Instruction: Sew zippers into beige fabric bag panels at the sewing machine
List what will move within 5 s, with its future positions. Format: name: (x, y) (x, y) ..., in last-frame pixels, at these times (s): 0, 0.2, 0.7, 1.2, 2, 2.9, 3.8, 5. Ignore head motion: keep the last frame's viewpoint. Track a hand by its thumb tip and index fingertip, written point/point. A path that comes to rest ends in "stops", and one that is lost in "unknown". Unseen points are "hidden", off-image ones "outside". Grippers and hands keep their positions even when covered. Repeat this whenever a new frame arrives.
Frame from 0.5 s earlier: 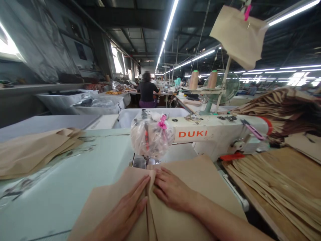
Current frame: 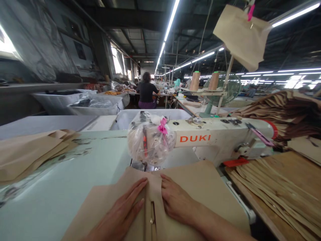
beige fabric panel with zipper slot: (120, 211) (121, 207) (117, 228) (115, 235) (115, 201) (109, 222) outside outside
plain beige fabric panel: (201, 201) (200, 197) (195, 208) (198, 209) (191, 190) (193, 198) (200, 215) (194, 209)
beige zipper with metal slider: (152, 218) (151, 213) (151, 216) (149, 226) (150, 204) (150, 207) (150, 240) (144, 214)
left hand: (141, 210)/(147, 186) (143, 192)/(147, 176) (143, 192)/(145, 175) (143, 201)/(148, 182) (144, 198)/(147, 175) (140, 222)/(144, 192) outside outside

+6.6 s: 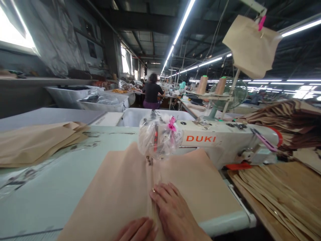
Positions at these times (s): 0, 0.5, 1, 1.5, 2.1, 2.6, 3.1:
beige fabric panel with zipper slot: (120, 197) (121, 179) (122, 179) (122, 180) (125, 167) (126, 163) (126, 160)
plain beige fabric panel: (196, 187) (191, 173) (191, 169) (191, 170) (189, 161) (187, 159) (187, 158)
beige zipper with metal slider: (153, 191) (152, 179) (151, 174) (151, 173) (151, 165) hidden hidden
right hand: (157, 204)/(149, 194) (155, 185)/(148, 175) (155, 166)/(152, 166) (156, 161)/(153, 155) (160, 172)/(151, 168) (159, 171)/(150, 164) (163, 168)/(155, 164)

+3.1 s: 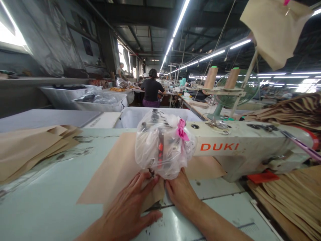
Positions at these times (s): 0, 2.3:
beige fabric panel with zipper slot: (123, 173) (195, 189)
plain beige fabric panel: (198, 167) (167, 224)
left hand: (157, 213)/(159, 178) (150, 199)/(150, 207)
right hand: (169, 181)/(158, 176) (286, 140)/(275, 143)

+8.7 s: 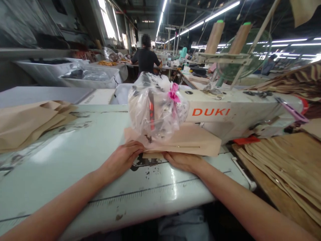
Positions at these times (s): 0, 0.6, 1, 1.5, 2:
beige zipper with metal slider: (177, 147) (176, 148) (176, 148) (177, 142) (177, 139)
left hand: (143, 150)/(147, 153) (143, 152)/(147, 154) (141, 157)/(148, 156) (146, 166)/(150, 149) (148, 164)/(152, 146)

